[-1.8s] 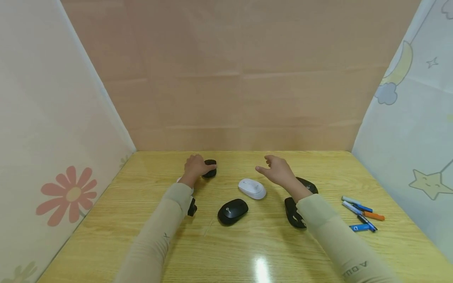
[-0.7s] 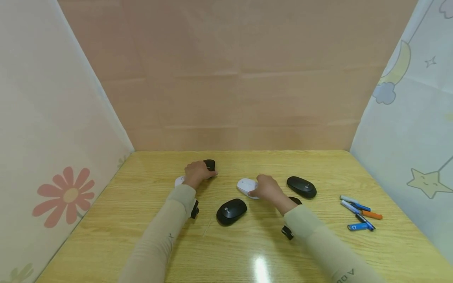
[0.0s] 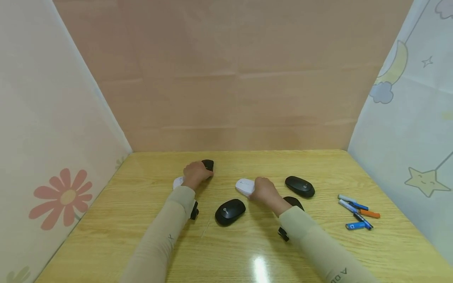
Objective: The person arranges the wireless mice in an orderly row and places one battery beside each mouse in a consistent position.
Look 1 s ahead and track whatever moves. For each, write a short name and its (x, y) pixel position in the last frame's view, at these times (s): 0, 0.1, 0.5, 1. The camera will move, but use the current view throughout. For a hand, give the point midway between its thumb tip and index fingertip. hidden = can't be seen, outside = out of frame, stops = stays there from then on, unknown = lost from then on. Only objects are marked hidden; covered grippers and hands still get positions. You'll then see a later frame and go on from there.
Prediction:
black wireless mouse: (207, 167) (207, 167) (208, 159) (213, 155)
left hand: (210, 177) (210, 176) (211, 168) (217, 162)

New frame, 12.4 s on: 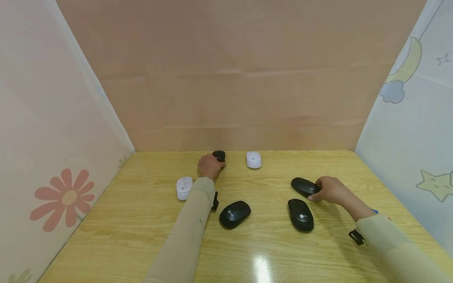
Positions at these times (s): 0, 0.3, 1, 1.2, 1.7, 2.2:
black wireless mouse: (306, 187) (306, 187) (306, 187) (306, 187) (309, 173) (304, 159)
right hand: (319, 194) (318, 197) (318, 199) (318, 198) (318, 185) (313, 169)

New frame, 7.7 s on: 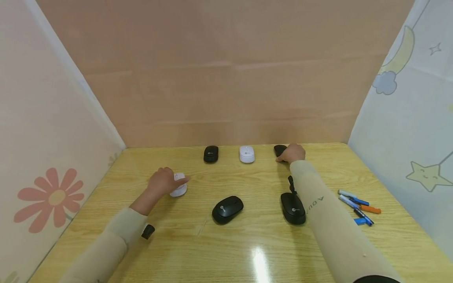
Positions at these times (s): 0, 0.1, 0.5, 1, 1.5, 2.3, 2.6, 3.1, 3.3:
white wireless mouse: (178, 184) (178, 184) (178, 184) (178, 183) (180, 182) (198, 182) (204, 181) (207, 179) (208, 178)
left hand: (180, 183) (179, 186) (182, 191) (181, 192) (182, 191) (200, 190) (206, 189) (209, 186) (210, 185)

